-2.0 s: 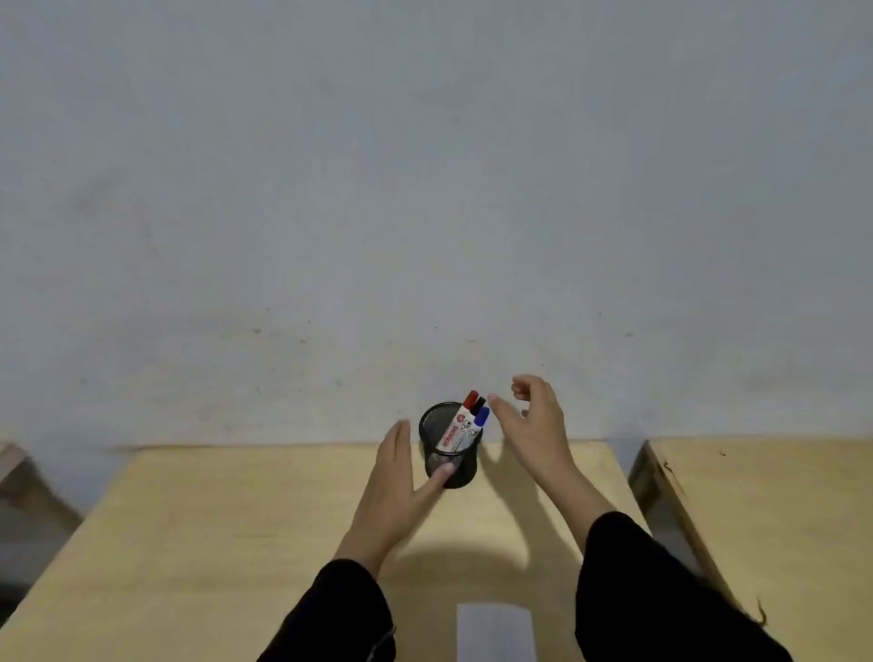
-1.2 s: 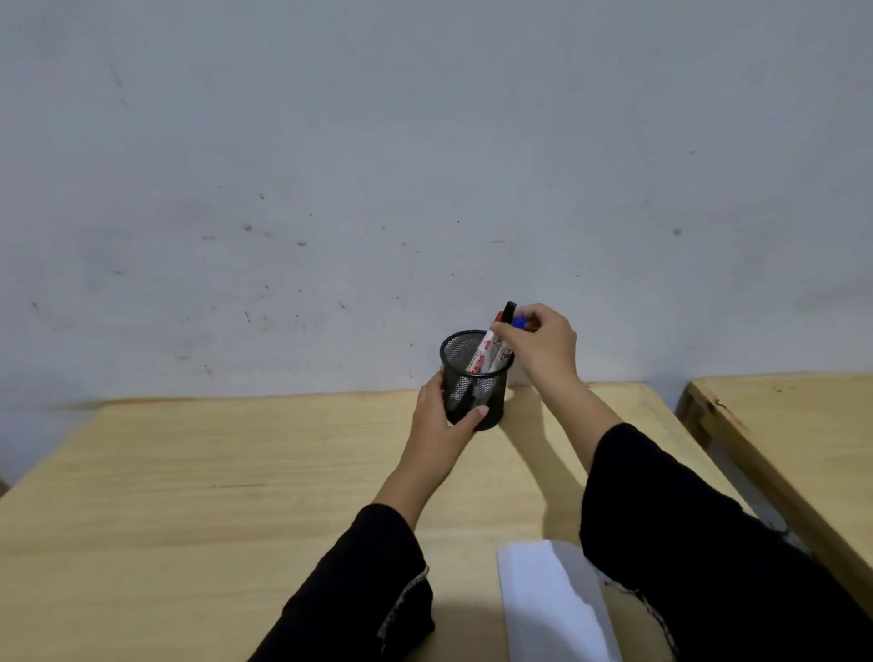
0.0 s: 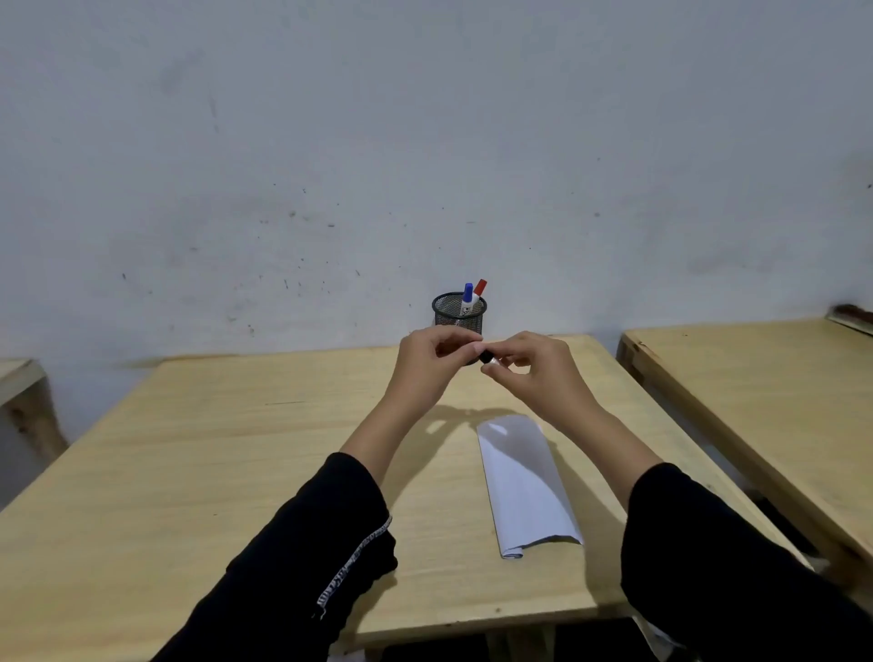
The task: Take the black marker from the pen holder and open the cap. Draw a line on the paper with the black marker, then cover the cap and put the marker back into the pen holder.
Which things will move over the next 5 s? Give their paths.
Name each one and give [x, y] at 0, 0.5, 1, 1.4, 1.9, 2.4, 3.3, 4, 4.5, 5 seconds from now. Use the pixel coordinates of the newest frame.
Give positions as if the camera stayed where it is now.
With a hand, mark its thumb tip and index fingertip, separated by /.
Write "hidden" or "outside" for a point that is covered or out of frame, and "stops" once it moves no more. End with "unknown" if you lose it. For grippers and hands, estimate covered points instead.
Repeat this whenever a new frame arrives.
black marker: [499, 362] [511, 356] [530, 350] [528, 346] [533, 357] [534, 356] [523, 385] [523, 386] [541, 388] [542, 382]
black marker cap: [486, 355] [454, 349] [479, 360] [474, 363] [434, 395] [431, 406] [431, 409] [431, 409] [440, 404] [449, 399]
left hand: [480, 347]/[486, 343] [447, 346]/[449, 342] [474, 362]/[476, 356] [468, 364]/[475, 366] [431, 393]/[434, 401] [447, 404]/[429, 397] [501, 468]/[497, 442] [501, 468]/[498, 441] [458, 407]/[455, 386] [449, 398]/[451, 398]
right hand: [484, 364]/[474, 349] [512, 359]/[513, 351] [491, 347]/[491, 351] [488, 355]/[488, 349] [496, 359]/[491, 355] [496, 362]/[494, 361] [489, 407]/[495, 403] [491, 404]/[494, 402] [505, 389]/[507, 390] [501, 380]/[501, 379]

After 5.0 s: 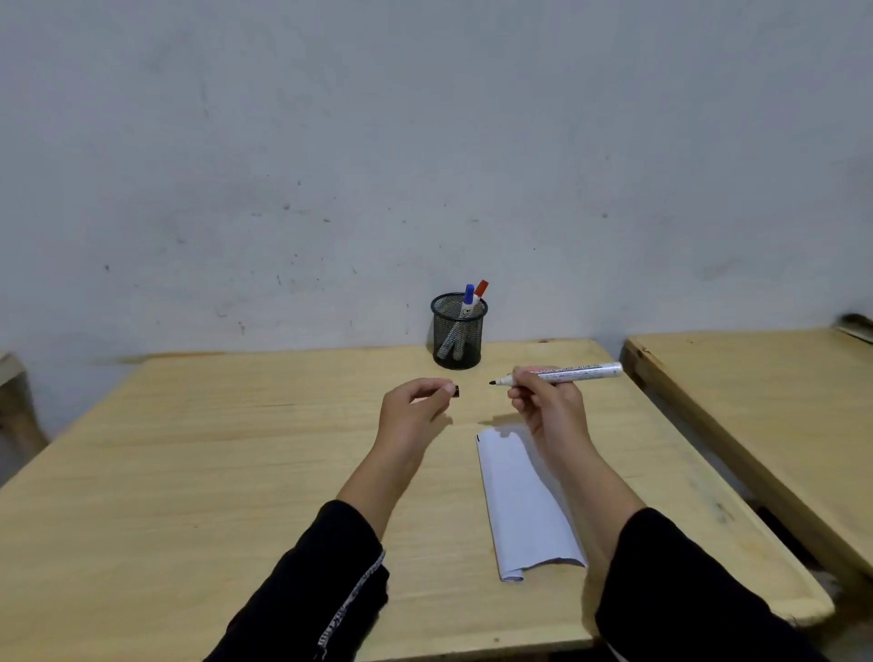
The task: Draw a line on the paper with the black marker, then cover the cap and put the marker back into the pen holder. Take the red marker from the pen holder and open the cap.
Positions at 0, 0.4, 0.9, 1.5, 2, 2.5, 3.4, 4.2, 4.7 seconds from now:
black marker: [557, 375] [563, 355] [558, 351] [502, 333] [529, 277] [495, 277] [480, 293] stops
black marker cap: [454, 390] [487, 366] [497, 366] [486, 288] [553, 252] [511, 252] [497, 263] stops
red marker: [469, 317] [469, 317] [469, 317] [469, 317] [469, 317] [469, 317] [474, 291] [531, 244] [507, 359]
red marker cap: [482, 288] [482, 288] [482, 288] [482, 288] [482, 288] [482, 288] [486, 262] [547, 202] [496, 325]
left hand: [454, 390]/[457, 390] [482, 365]/[485, 361] [492, 363]/[495, 362] [490, 277]/[487, 267] [473, 335]/[452, 314] [483, 321]/[456, 287] [482, 322]/[456, 288] [472, 281]/[455, 262] [496, 311]/[492, 313]
right hand: [512, 372]/[512, 371] [515, 354]/[514, 353] [507, 353]/[508, 356] [500, 352]/[510, 339] [509, 286]/[525, 270] [489, 276]/[495, 266] [474, 277]/[482, 275] [529, 224]/[536, 216] [492, 338]/[486, 325]

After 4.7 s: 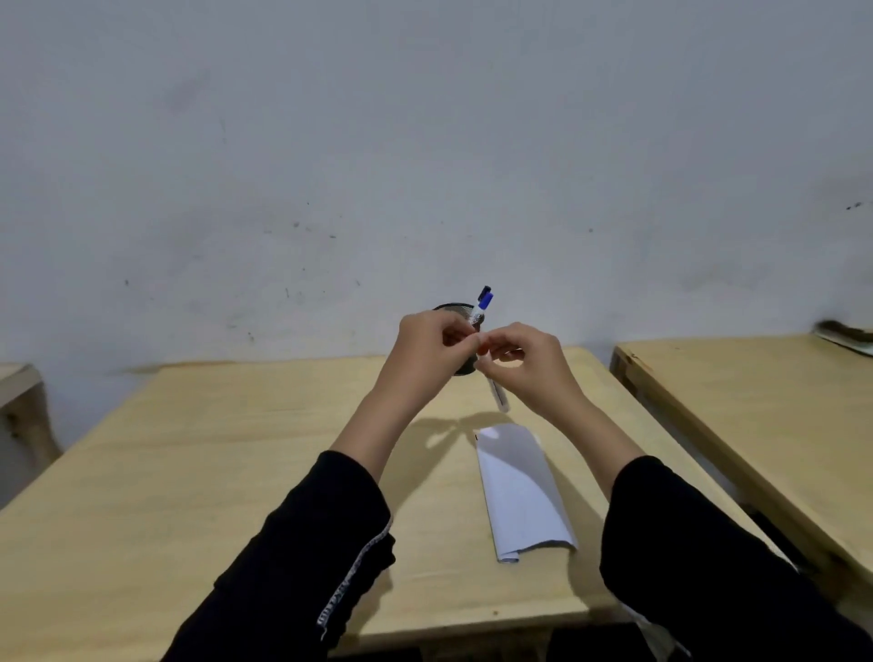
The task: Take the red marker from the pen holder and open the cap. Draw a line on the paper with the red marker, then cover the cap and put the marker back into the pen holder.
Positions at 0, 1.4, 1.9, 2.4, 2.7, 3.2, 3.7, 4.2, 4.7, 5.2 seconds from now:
red marker: [492, 374] [519, 346] [522, 356] [540, 365] [536, 369] [531, 365] [527, 394] [519, 394] [521, 395] [553, 379]
red marker cap: [482, 343] [462, 355] [460, 364] [413, 415] [424, 416] [425, 422] [425, 422] [425, 422] [425, 422] [442, 409]
left hand: [481, 331]/[478, 333] [455, 351]/[461, 353] [452, 359]/[463, 368] [422, 421]/[422, 424] [429, 422]/[422, 426] [449, 430]/[433, 414] [500, 475]/[494, 447] [498, 476]/[493, 447] [499, 477]/[493, 448] [484, 446]/[475, 416]
right hand: [479, 356]/[474, 345] [485, 346]/[487, 341] [487, 368]/[488, 353] [508, 370]/[508, 364] [505, 373]/[504, 369] [501, 364]/[500, 363] [498, 405]/[505, 404] [487, 406]/[495, 407] [491, 410]/[498, 411] [517, 377]/[521, 379]

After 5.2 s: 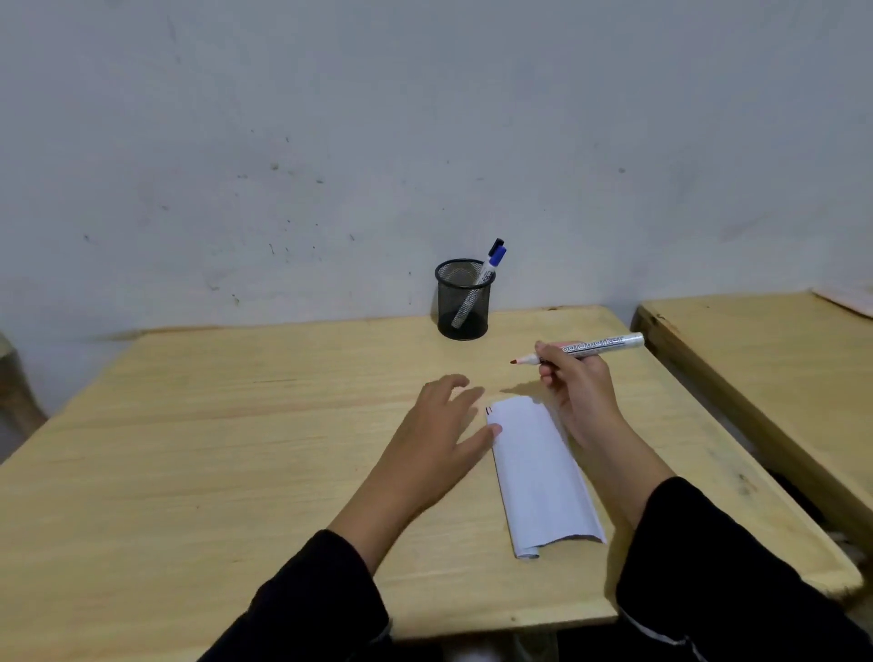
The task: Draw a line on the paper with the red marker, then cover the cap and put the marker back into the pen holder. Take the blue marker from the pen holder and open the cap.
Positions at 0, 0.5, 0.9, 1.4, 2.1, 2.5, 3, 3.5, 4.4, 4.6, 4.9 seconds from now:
red marker: [578, 349] [588, 335] [578, 332] [568, 336] [576, 336] [556, 258] [514, 278] [519, 231] [480, 275] [479, 277] [476, 283]
red marker cap: [449, 383] [470, 369] [496, 345] [498, 346] [503, 340] [493, 245] [497, 232] [551, 206] [494, 245] [493, 246] [493, 254]
blue marker: [479, 287] [479, 287] [479, 287] [479, 287] [479, 287] [479, 287] [479, 287] [479, 287] [479, 287] [479, 287] [473, 258]
left hand: [498, 426]/[487, 390] [457, 368]/[464, 373] [484, 343]/[490, 338] [486, 347]/[494, 340] [496, 346]/[499, 333] [483, 251]/[488, 238] [495, 221]/[497, 211] [477, 295]/[440, 263] [482, 306]/[454, 275] stops
right hand: [535, 346]/[540, 348] [540, 329]/[544, 332] [528, 326]/[536, 333] [524, 329]/[535, 333] [521, 335]/[538, 333] [554, 263]/[547, 248] [511, 299]/[504, 273] [503, 239]/[508, 233] [485, 262]/[494, 260] [475, 263]/[492, 260] [474, 260]/[486, 261]

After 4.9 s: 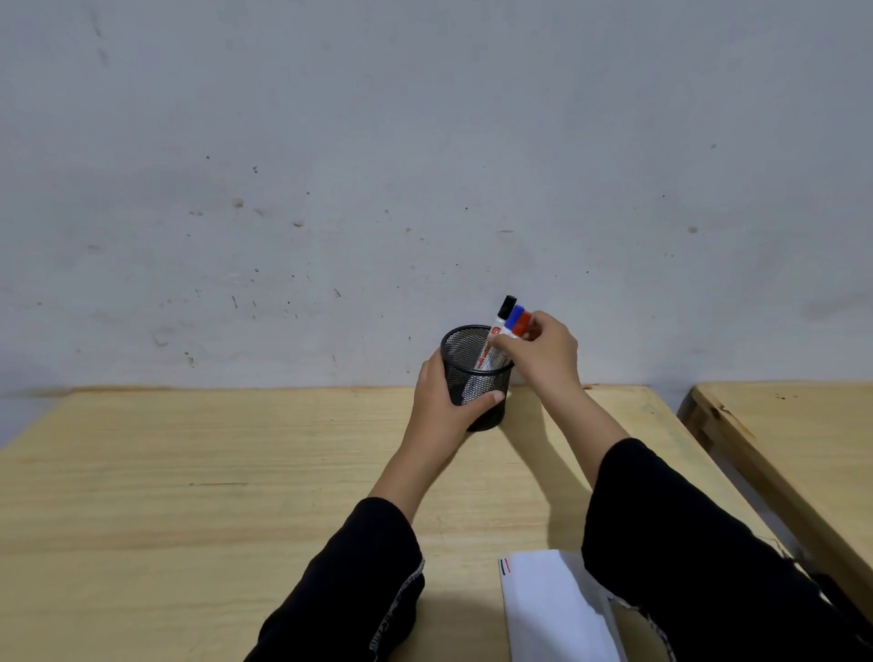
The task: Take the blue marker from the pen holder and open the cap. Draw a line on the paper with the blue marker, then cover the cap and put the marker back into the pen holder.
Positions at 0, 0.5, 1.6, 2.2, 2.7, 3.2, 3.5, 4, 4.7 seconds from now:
blue marker: [495, 349] [630, 300] hidden hidden hidden hidden hidden outside outside
blue marker cap: [514, 317] [577, 238] [519, 524] [519, 547] [455, 540] [435, 551] [435, 589] stops
left hand: [501, 392]/[465, 345] [482, 394]/[456, 371] [506, 507]/[519, 505] [501, 525]/[512, 521] [452, 518]/[452, 538] [461, 557]/[437, 566] [529, 660]/[509, 591] outside/[541, 629] outside/[543, 620]
right hand: [493, 331]/[507, 333] [544, 263]/[564, 252] [545, 553]/[535, 537] [592, 548]/[601, 535] [598, 521]/[603, 511] [617, 523]/[622, 516] [610, 496]/[615, 503] [550, 535]/[546, 533] [535, 541]/[537, 557]

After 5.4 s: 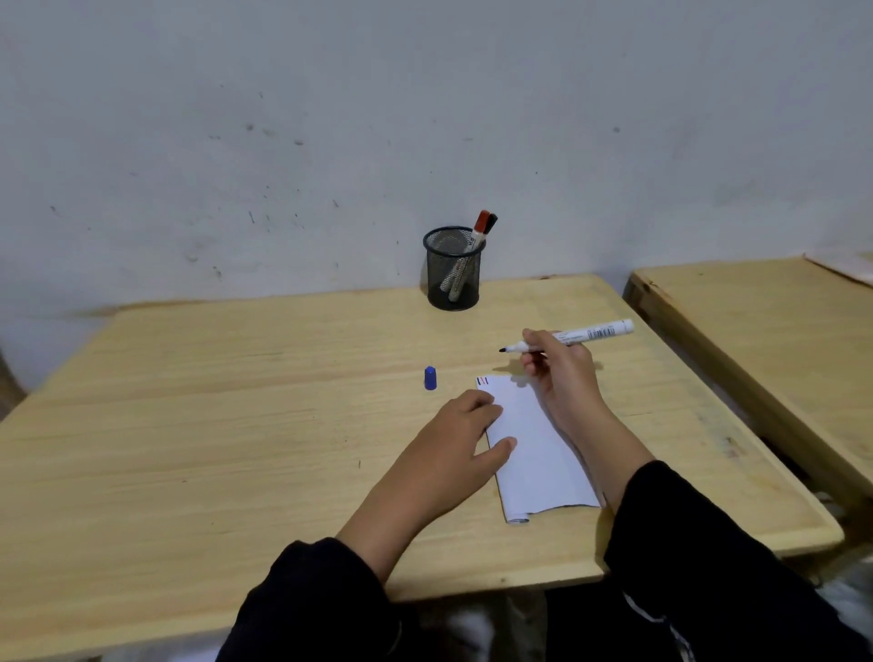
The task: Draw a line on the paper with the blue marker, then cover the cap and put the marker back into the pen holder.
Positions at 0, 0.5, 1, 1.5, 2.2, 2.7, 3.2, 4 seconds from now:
blue marker: [567, 337] [586, 312] [561, 318] [559, 312] [483, 274] [531, 211] [516, 199] [470, 237]
blue marker cap: [430, 377] [431, 371] [481, 336] [492, 330] [450, 221] [563, 164] [543, 170] [483, 212]
left hand: [515, 433]/[507, 408] [437, 370]/[436, 370] [473, 335]/[475, 329] [486, 334]/[489, 324] [446, 211]/[443, 196] [449, 246]/[428, 232] [471, 274]/[445, 247] [470, 273]/[445, 247]
right hand: [523, 335]/[525, 337] [536, 307]/[539, 311] [508, 313]/[511, 318] [497, 315]/[505, 321] [490, 297]/[487, 280] [504, 237]/[511, 220] [507, 200]/[501, 201] [488, 209]/[485, 205]

